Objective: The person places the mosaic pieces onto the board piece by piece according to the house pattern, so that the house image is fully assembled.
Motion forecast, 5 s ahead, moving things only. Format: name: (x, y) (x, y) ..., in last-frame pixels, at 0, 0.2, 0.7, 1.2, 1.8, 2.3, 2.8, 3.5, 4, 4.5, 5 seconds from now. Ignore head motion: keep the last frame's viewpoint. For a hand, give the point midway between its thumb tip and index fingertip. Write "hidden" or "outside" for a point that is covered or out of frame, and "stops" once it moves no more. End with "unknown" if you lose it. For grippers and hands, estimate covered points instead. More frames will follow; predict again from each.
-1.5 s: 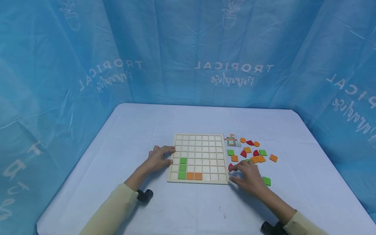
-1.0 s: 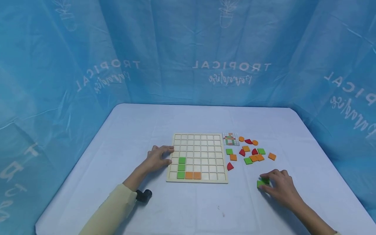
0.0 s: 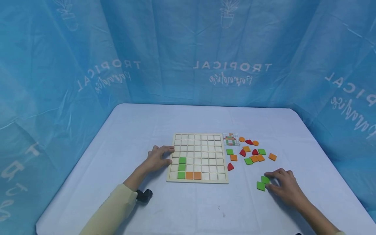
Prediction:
green square tile: (266, 180) (265, 179) (262, 176) (222, 172) (206, 175) stops
green square tile: (261, 186) (261, 186) (261, 186) (261, 186) (261, 186) (261, 186) (261, 186) (259, 185) (260, 185) (259, 185) (234, 175)
right hand: (260, 180) (258, 180) (255, 175) (216, 171) (199, 175) (199, 175) (211, 173) (248, 182) (251, 185) (252, 185) (228, 175)

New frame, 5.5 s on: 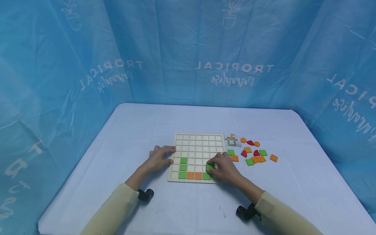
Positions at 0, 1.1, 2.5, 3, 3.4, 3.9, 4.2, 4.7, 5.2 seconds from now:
green square tile: (250, 162) (250, 162) (251, 164) (250, 163) (228, 161) (208, 160) stops
right hand: (203, 167) (200, 167) (246, 164) (244, 163) (223, 161) (203, 159) (201, 160) (202, 159) (222, 156)

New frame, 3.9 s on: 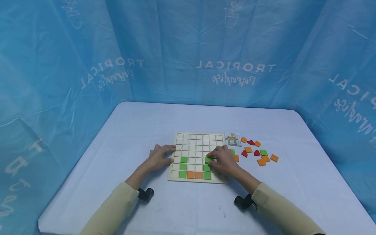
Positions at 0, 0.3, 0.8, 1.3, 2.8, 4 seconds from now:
orange square tile: (236, 158) (236, 158) (236, 158) (235, 157) (213, 158) (185, 153)
right hand: (204, 159) (201, 159) (202, 159) (222, 155) (208, 157) (181, 152)

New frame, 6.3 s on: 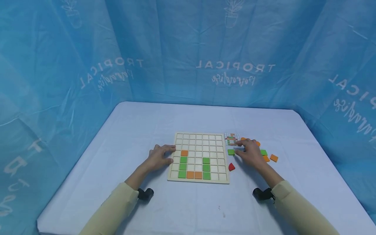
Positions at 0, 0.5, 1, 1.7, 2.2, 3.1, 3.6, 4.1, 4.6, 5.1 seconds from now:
orange square tile: (248, 150) (247, 150) (248, 150) (245, 149) (216, 150) (192, 153) stops
right hand: (230, 146) (244, 148) (243, 150) (239, 149) (211, 149) (188, 152) (187, 153) (208, 150) (246, 157) (253, 162)

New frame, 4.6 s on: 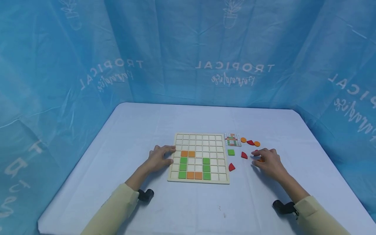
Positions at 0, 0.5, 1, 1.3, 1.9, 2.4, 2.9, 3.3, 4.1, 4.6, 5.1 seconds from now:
orange square tile: (261, 162) (261, 162) (262, 163) (262, 163) (236, 156) (208, 155) (200, 154) stops
right hand: (247, 158) (253, 162) (256, 163) (256, 162) (231, 156) (203, 155) (195, 153) (195, 153) (212, 150) (245, 153) (263, 159)

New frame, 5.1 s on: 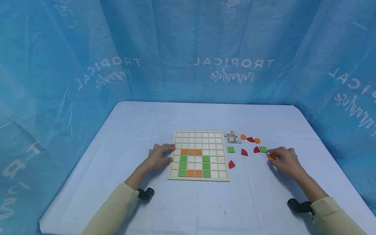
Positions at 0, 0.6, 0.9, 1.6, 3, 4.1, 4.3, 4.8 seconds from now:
orange square tile: (271, 157) (271, 159) (270, 159) (219, 153) (206, 152) stops
right hand: (263, 156) (265, 159) (263, 158) (214, 153) (201, 150) (227, 164) stops

